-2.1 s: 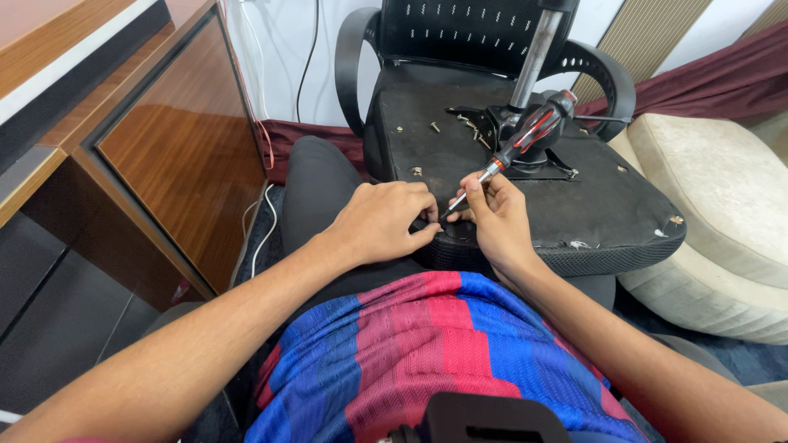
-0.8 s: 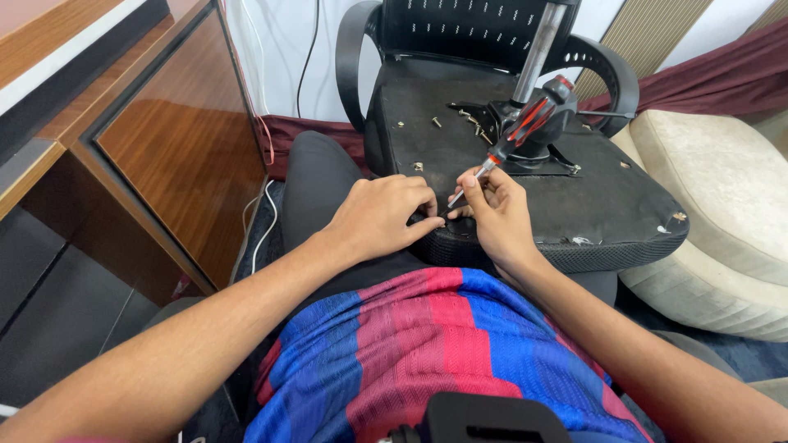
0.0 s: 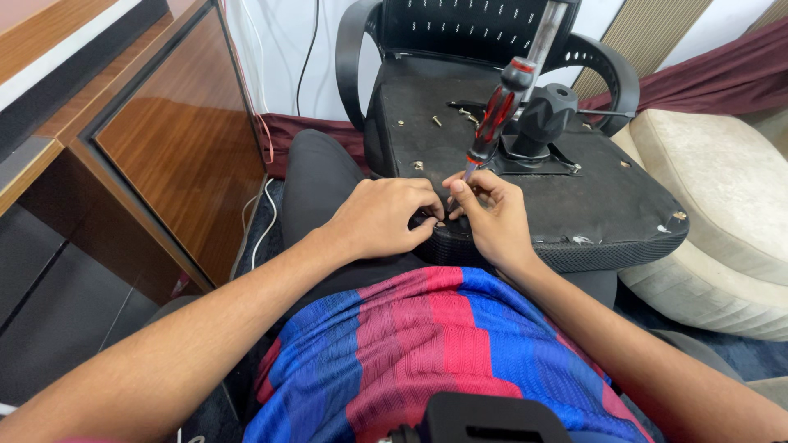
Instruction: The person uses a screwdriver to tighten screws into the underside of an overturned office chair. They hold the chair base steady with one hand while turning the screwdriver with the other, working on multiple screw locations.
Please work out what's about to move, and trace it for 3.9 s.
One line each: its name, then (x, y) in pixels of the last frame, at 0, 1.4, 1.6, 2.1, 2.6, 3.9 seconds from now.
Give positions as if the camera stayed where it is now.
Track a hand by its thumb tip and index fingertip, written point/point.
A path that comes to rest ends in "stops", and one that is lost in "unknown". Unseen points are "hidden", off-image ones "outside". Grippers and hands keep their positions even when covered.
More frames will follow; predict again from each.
right hand: (454, 185)/(447, 189) (454, 185)/(448, 192) (452, 186)/(445, 193) (448, 189)/(443, 194) stops

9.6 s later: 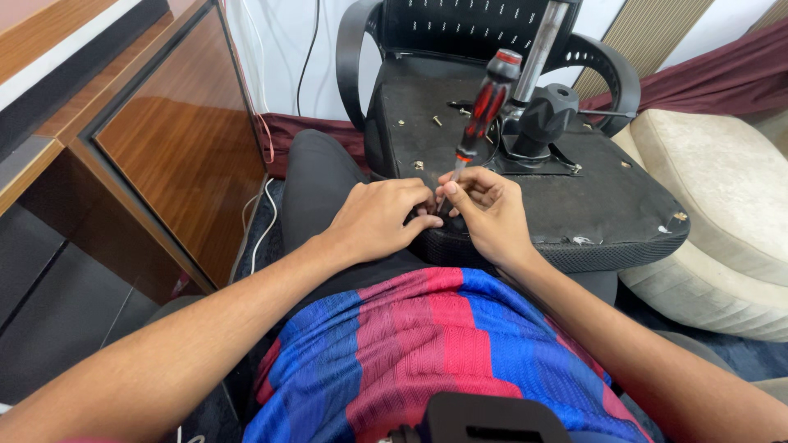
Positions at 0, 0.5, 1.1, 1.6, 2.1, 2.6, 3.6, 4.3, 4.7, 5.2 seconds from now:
right hand: (448, 185)/(442, 182) (448, 184)/(437, 185) (446, 186)/(443, 194) (445, 189)/(450, 191) (451, 184)/(440, 185) (440, 191)/(433, 184) (444, 188)/(435, 188) (438, 195)/(425, 187) (442, 191)/(434, 170) (442, 190)/(438, 187)

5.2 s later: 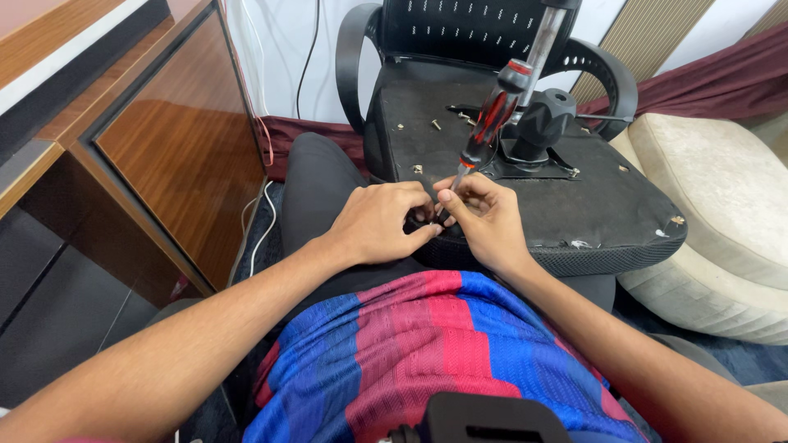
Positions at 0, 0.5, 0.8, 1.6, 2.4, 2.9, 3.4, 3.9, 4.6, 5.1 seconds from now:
red and black screwdriver: (485, 130) (480, 129) (477, 129) (477, 128) (471, 125) (469, 129) (480, 127) (458, 129) (492, 135) (493, 134)

